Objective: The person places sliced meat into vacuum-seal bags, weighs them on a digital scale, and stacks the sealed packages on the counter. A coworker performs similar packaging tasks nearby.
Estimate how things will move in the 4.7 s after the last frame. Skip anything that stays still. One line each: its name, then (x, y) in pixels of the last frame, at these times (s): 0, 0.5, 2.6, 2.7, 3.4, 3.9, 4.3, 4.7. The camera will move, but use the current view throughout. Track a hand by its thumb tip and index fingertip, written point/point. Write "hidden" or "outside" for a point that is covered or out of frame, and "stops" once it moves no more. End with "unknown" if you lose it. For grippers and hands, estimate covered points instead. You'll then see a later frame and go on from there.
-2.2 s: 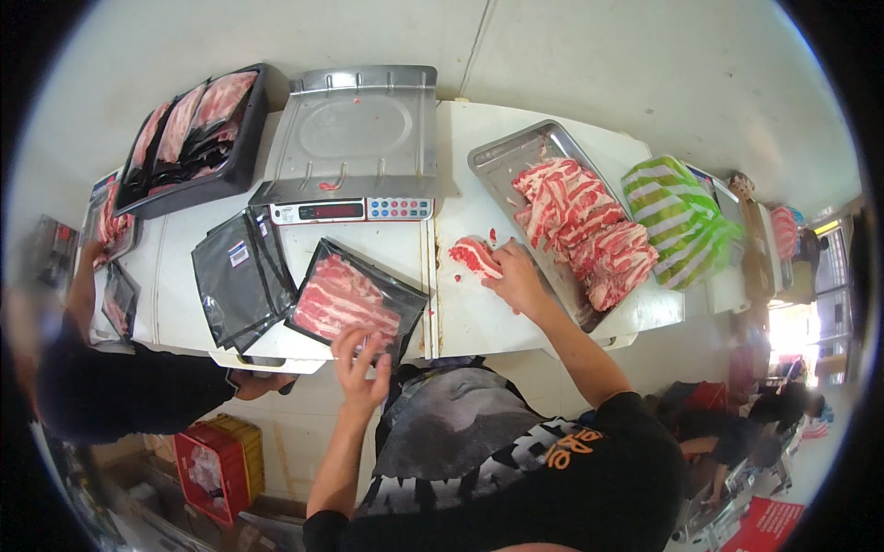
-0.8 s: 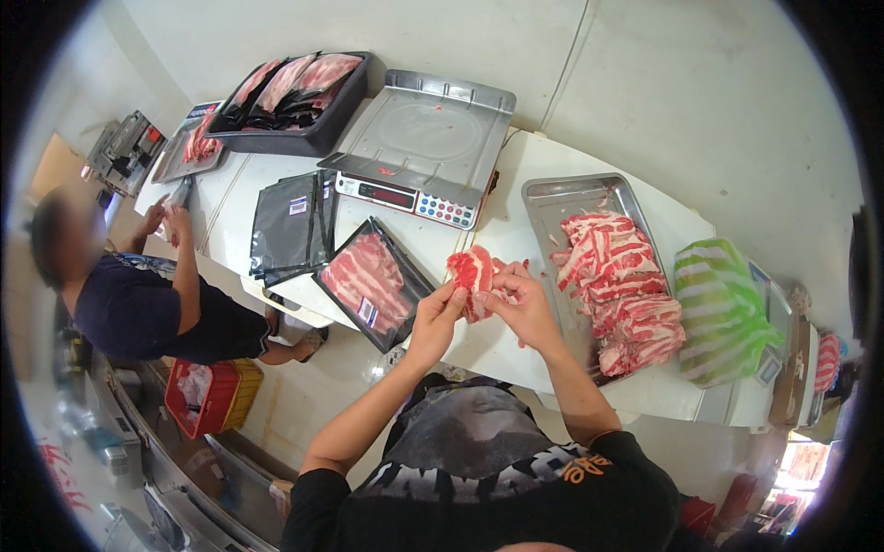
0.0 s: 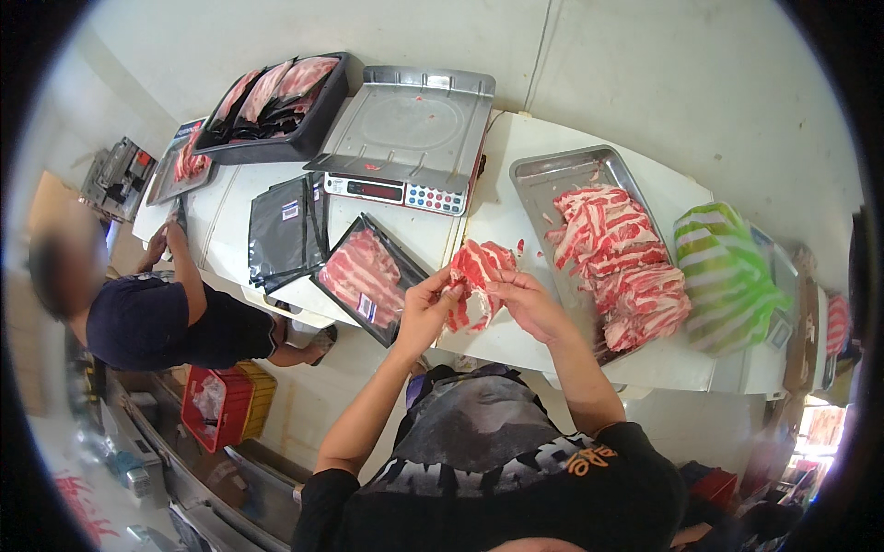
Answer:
wide strip of marbled meat: (467, 282) (440, 276) (446, 295) (445, 295) (416, 281) (416, 298) (437, 305) (430, 327)
narrow strip of marbled meat: (488, 279) (502, 288) (510, 279) stops
left hand: (455, 281)/(464, 269) (436, 277)/(441, 256) (444, 287)/(447, 275) (444, 285)/(447, 275) (383, 260)/(394, 254) (383, 267)/(393, 267) (383, 281)/(399, 275) (378, 300)/(392, 297)
right hand: (489, 283)/(475, 280) (494, 288)/(493, 248) (457, 288)/(456, 260) (458, 290)/(458, 260) (453, 309)/(448, 299) (450, 316)/(448, 309) (509, 302)/(483, 303) (462, 284)/(407, 289)

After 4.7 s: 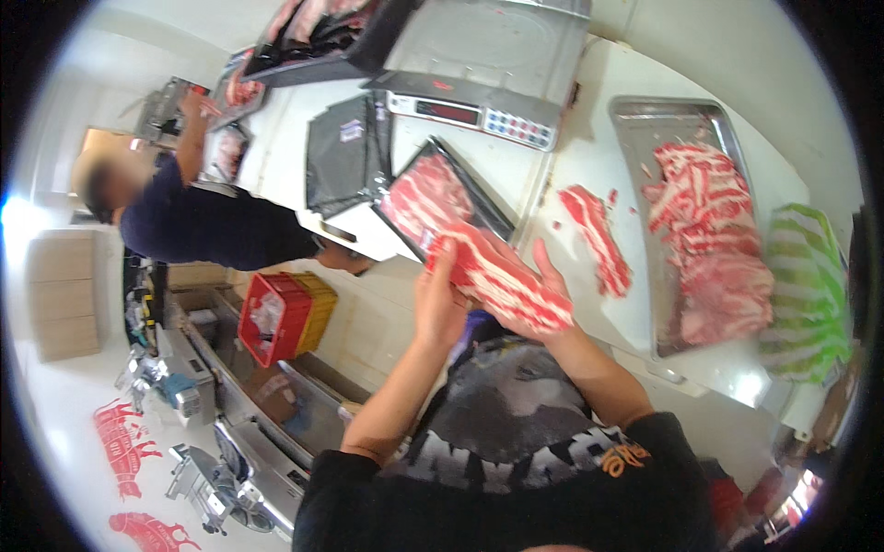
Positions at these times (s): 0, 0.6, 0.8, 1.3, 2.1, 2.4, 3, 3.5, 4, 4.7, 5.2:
black vacuum bag of sliced meat: (435, 203) (445, 207) (445, 209) (443, 208) (450, 221) (451, 218) stops
wide strip of marbled meat: (500, 279) (555, 308) (531, 305) (447, 206) (459, 217) (462, 209) hidden hidden hidden hidden hidden
narrow strip of marbled meat: (598, 239) (598, 239) (598, 239) (598, 239) (598, 239) (598, 239) (584, 213) (573, 227) (573, 190) (619, 261) (613, 250)
left hand: (443, 243)/(461, 238) (475, 252)/(455, 262) (477, 265)/(466, 266) (472, 274)/(461, 271) (428, 202)/(431, 171) (428, 198)/(433, 174) (539, 272)/(546, 269) (545, 227)/(567, 219) (548, 196)/(574, 193) (601, 260)/(616, 262) (597, 239)/(614, 241)
right hand: (544, 234)/(479, 232) (600, 282)/(550, 268) (567, 281)/(528, 266) (469, 204)/(452, 187) (501, 224)/(476, 216) (571, 266)/(580, 249) (582, 235)/(600, 215) (575, 258)/(593, 223) (568, 203)/(590, 180) (607, 276)/(631, 272) (601, 268)/(630, 246)

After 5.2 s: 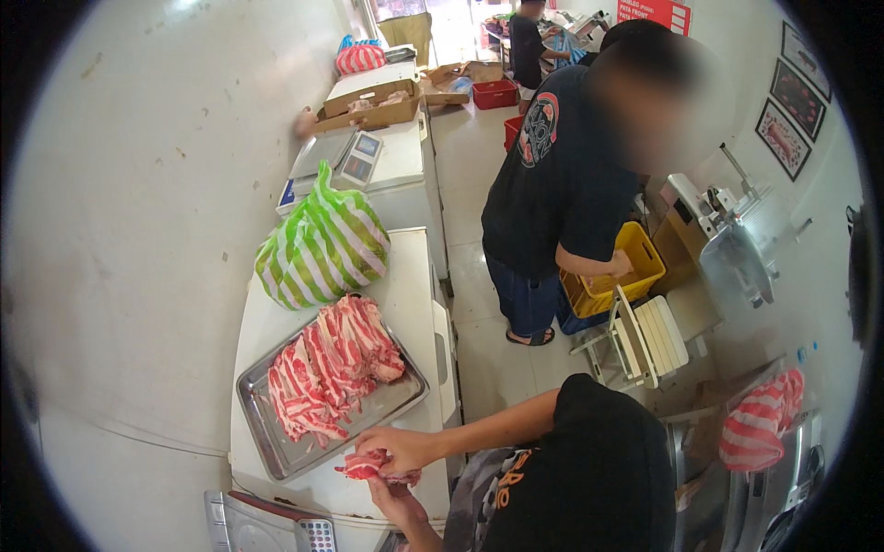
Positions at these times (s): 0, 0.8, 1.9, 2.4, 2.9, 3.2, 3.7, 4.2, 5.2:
narrow strip of marbled meat: (370, 466) (383, 440) (371, 534) (370, 519) (378, 493) (382, 504) (405, 513) (400, 510) (439, 519)
left hand: (370, 479)/(369, 459) (376, 454)/(375, 436) (379, 530)/(370, 529) (375, 516)/(359, 525) (378, 489)/(373, 490) (379, 505)/(370, 509) (395, 522)/(385, 525) (386, 524)/(379, 531) (428, 546)/(428, 550)
right hand: (385, 474)/(358, 461) (382, 433)/(364, 434) (386, 519)/(362, 518) (385, 510)/(382, 513) (390, 488)/(386, 488) (399, 492)/(383, 489) (419, 506)/(426, 503) (415, 479)/(418, 482) (429, 515)/(415, 534)

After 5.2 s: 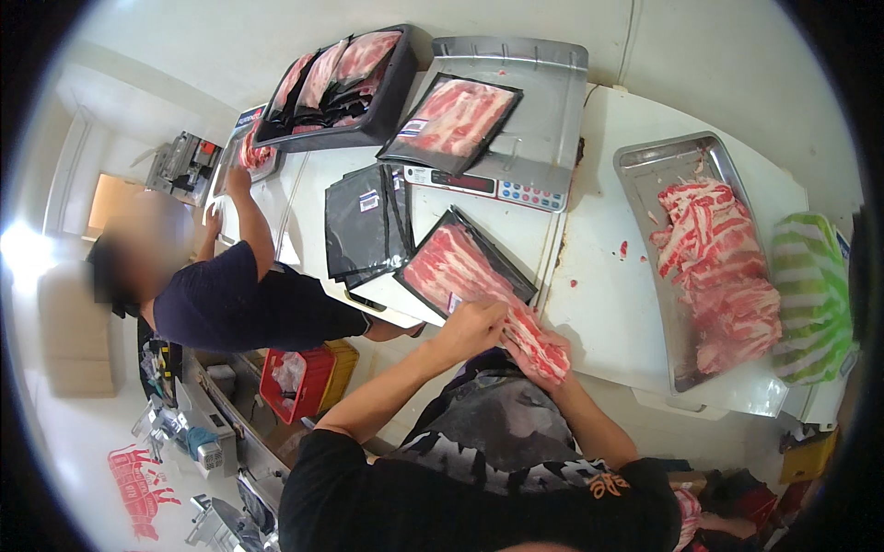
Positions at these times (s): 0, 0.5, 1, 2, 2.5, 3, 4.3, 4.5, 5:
narrow strip of marbled meat: (530, 341) (481, 275) (480, 283) (489, 276) hidden hidden hidden hidden hidden
left hand: (502, 320)/(498, 319) (497, 334)/(498, 333) (489, 339)/(481, 337) (464, 265)/(471, 241) (486, 253)/(485, 216) (487, 254)/(495, 225) (486, 324)/(483, 349) (489, 319)/(484, 342) (475, 309)/(467, 321)
right hand: (542, 337)/(517, 301) (479, 279)/(456, 265) (492, 290)/(480, 274) (517, 287)/(508, 276) (499, 329)/(497, 302) (493, 327)/(510, 293) (569, 368)/(568, 372) (577, 402)/(573, 404) (568, 388)/(570, 376)

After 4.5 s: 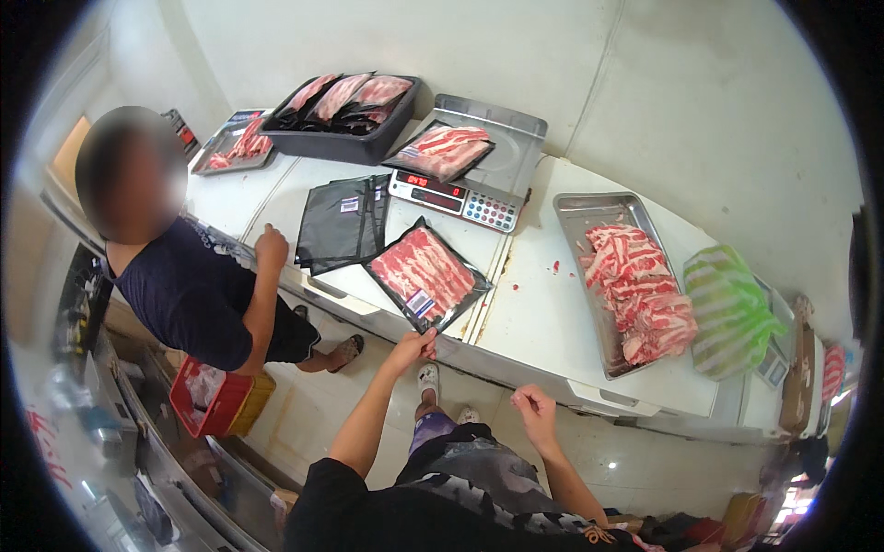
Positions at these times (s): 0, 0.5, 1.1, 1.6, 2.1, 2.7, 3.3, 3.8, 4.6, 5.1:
left hand: (433, 327)/(426, 349) (419, 320)/(411, 331) (377, 311)/(378, 313) (364, 305)/(360, 297) (371, 308)/(361, 308) (373, 313)/(364, 312) (375, 300)/(367, 305) (387, 294)/(378, 299) (375, 305)/(364, 308) (377, 298)/(367, 305)
right hand: (518, 395)/(514, 399) (508, 383)/(508, 376) (506, 346)/(513, 335) (522, 309)/(532, 303) (534, 322)/(539, 315) (538, 326)/(541, 319) (541, 333)/(544, 325) (528, 321)/(531, 317) (530, 329)/(534, 321) (540, 326)/(541, 319)

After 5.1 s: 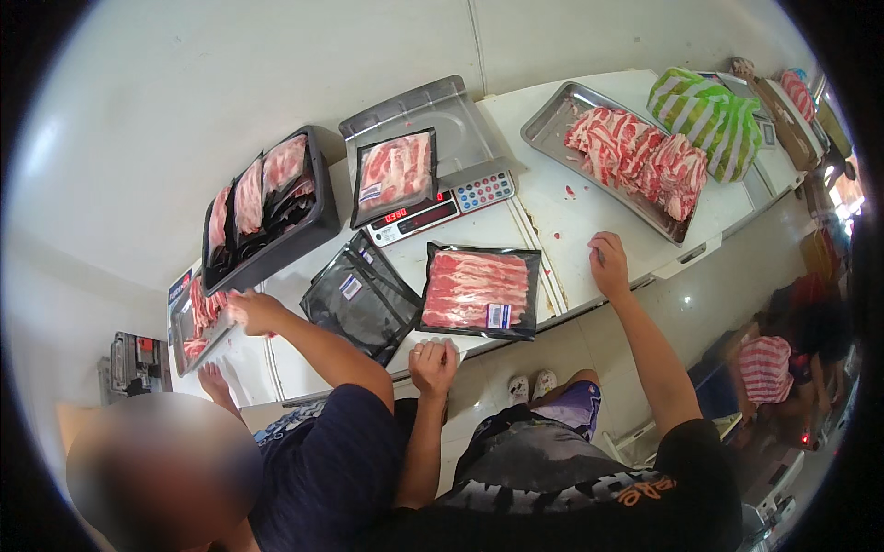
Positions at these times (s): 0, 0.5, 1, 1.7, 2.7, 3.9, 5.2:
left hand: (447, 342)/(444, 355) (449, 316)/(446, 323) (434, 182)/(428, 192) (443, 344)/(438, 357) stops

